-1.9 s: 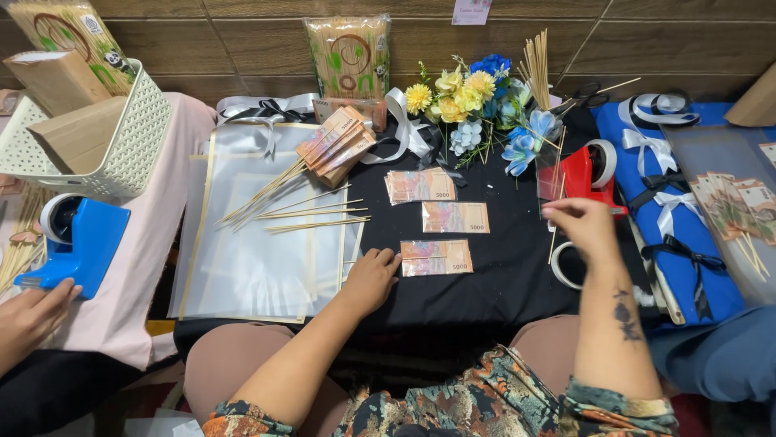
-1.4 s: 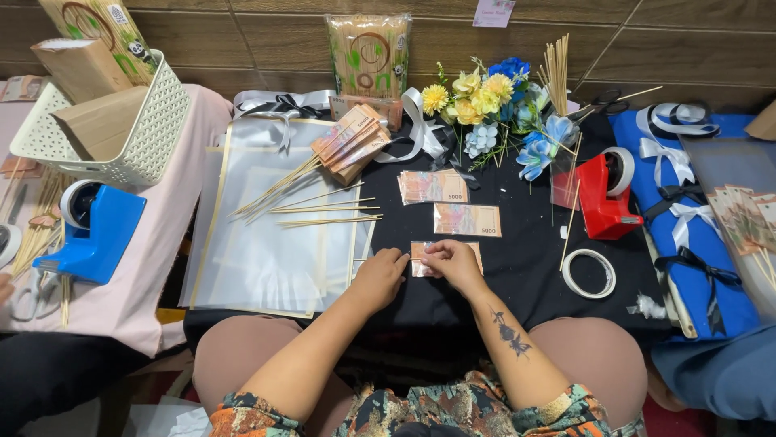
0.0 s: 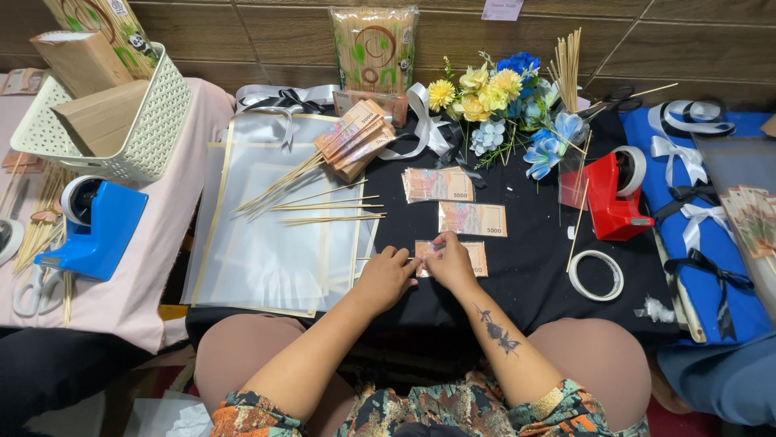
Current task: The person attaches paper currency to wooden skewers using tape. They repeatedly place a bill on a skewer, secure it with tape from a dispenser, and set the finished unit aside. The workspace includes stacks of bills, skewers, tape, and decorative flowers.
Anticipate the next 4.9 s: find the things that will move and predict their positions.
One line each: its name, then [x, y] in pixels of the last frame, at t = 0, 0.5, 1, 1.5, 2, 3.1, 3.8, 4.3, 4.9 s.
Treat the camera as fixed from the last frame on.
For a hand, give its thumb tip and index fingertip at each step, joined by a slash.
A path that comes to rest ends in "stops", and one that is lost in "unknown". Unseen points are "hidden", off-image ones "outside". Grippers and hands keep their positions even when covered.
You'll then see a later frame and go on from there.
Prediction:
orange banknote: [452, 259] [451, 258] [450, 257] [451, 258] [452, 258] [414, 211] [326, 159] [305, 171] [305, 171]
orange banknote: [472, 218] [472, 218] [472, 218] [472, 218] [472, 218] [472, 218] [472, 218] [471, 220] [452, 247]
wooden skewer: [411, 259] [411, 258] [410, 258] [410, 258] [410, 259] [375, 226] [306, 194] [287, 213] [287, 213]
left hand: [414, 281]/[416, 263] [414, 286]/[415, 262] [413, 285]/[415, 261] [410, 281]/[415, 258] [410, 287]/[416, 265] [372, 230]/[372, 229] [303, 203]/[302, 202] [331, 218]/[330, 212] [339, 222]/[337, 221]
right hand: [430, 261]/[436, 246] [434, 264]/[432, 259] [428, 269]/[423, 267] [434, 269]/[431, 273] [430, 269]/[427, 272] [501, 252]/[498, 242] [497, 255]/[496, 243] [493, 250]/[492, 242] [469, 265]/[462, 263]

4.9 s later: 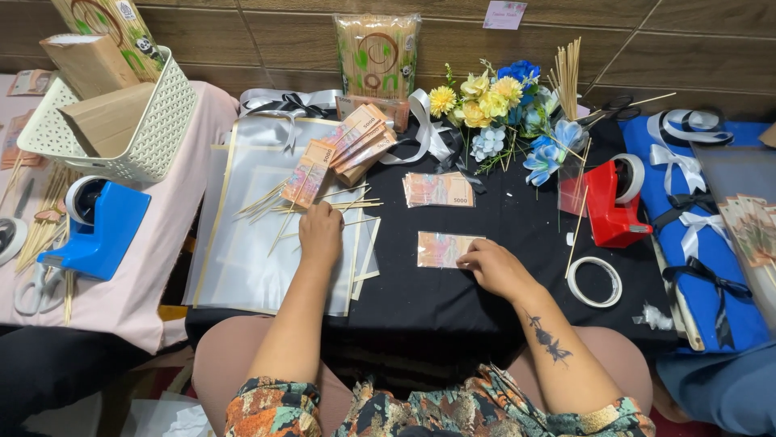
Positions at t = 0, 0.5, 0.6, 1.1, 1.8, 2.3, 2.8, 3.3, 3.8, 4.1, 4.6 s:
wooden skewer: [344, 223] [404, 257] stops
left hand: [339, 225]/[337, 224] [405, 255]/[402, 256] [404, 257]/[403, 259] [408, 261]/[410, 260] [410, 260]/[413, 260] [405, 257]/[411, 263] [403, 261]/[411, 262] [403, 261]/[410, 264] [396, 258]/[410, 264] stops
right hand: [468, 269]/[461, 267] [471, 270]/[466, 273] [469, 271]/[463, 274] [466, 265]/[462, 259] [463, 262]/[459, 257] [457, 267]/[457, 267] [458, 268]/[459, 268] [544, 216]/[541, 211] [642, 216]/[634, 219] [632, 217]/[633, 217] [633, 233]/[636, 238]

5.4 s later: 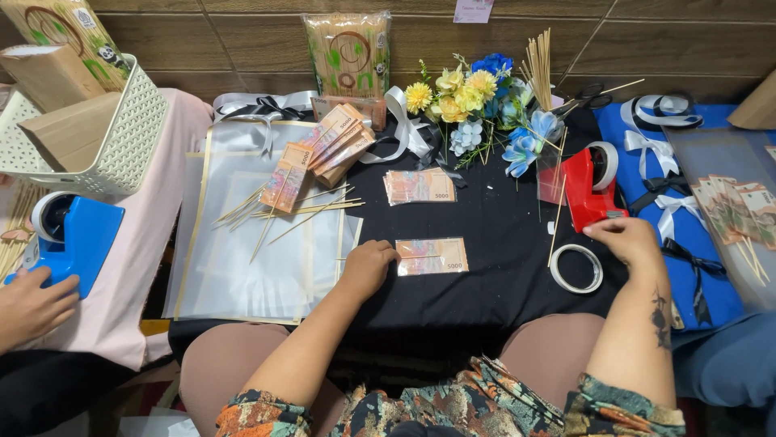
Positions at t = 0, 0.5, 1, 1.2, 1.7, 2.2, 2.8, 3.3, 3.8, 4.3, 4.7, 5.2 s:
right hand: [584, 230]/[589, 229] [444, 254]/[454, 236] [439, 258]/[445, 248] [441, 261]/[443, 251] [442, 252]/[441, 246] [453, 249]/[451, 239] [618, 201]/[615, 207] [616, 209]/[623, 221] [608, 221]/[609, 222] [517, 222]/[517, 210] [414, 258]/[420, 241] [406, 260]/[413, 249]

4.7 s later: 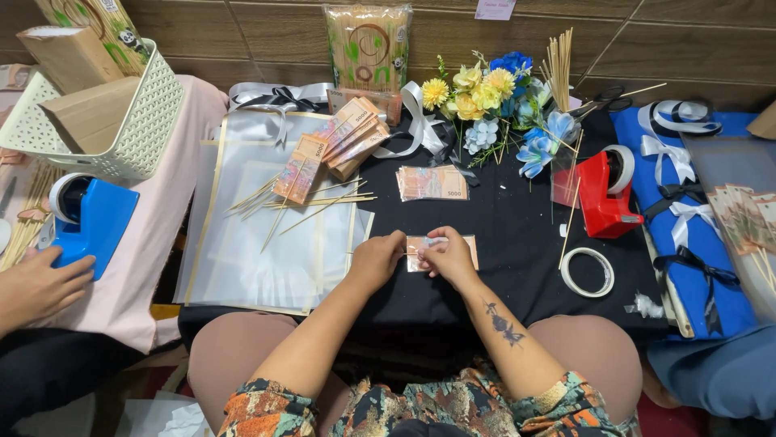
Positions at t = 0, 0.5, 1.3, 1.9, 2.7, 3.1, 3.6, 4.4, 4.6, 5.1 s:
orange banknote: [441, 254] [442, 253] [442, 256] [443, 256] [304, 148] [308, 151] [317, 156] stops
wooden skewer: [401, 254] [401, 252] [402, 254] [403, 255] [275, 186] [280, 187] hidden hidden hidden hidden
wooden skewer: hidden hidden hidden hidden hidden hidden [327, 202] [405, 257] stops
left hand: [399, 253]/[402, 249] [397, 253]/[404, 255] [399, 253]/[402, 254] [393, 252]/[397, 255] [274, 192]/[273, 191] [279, 191]/[277, 188] [322, 211]/[323, 209] [400, 255]/[404, 256] [398, 258]/[402, 260] [399, 260]/[402, 262]
right hand: [421, 254]/[428, 237] [414, 256]/[422, 245] [413, 257]/[414, 256] [415, 263]/[417, 267] [456, 233]/[441, 197] [447, 251]/[440, 239] [461, 263]/[457, 247] [462, 267]/[457, 239] [460, 250]/[462, 230] [471, 228]/[474, 218]

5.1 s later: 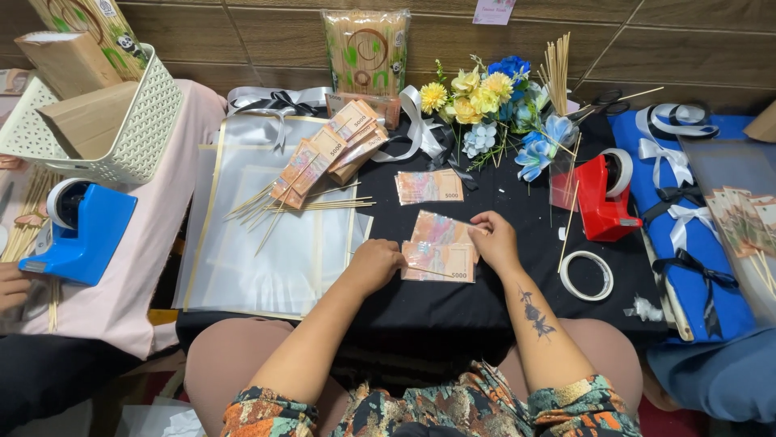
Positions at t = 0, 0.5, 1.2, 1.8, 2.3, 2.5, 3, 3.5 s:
orange banknote: [446, 231] [437, 209] stops
orange banknote: [439, 256] [435, 248] [437, 245] [440, 230] stops
wooden skewer: [404, 266] [403, 258] [401, 249] [406, 258] [401, 255] stops
left hand: [399, 263]/[401, 266] [398, 259]/[402, 260] [391, 252]/[398, 249] [400, 263]/[405, 262] [390, 255]/[396, 255] [391, 255]/[397, 255] [387, 256]/[394, 240] [392, 251]/[398, 245]
right hand: [470, 231]/[474, 221] [456, 267]/[457, 235] [454, 262]/[457, 255] [457, 261]/[461, 251] [463, 256]/[463, 247] [453, 258]/[452, 253] [447, 256]/[450, 254] [446, 257]/[449, 256]

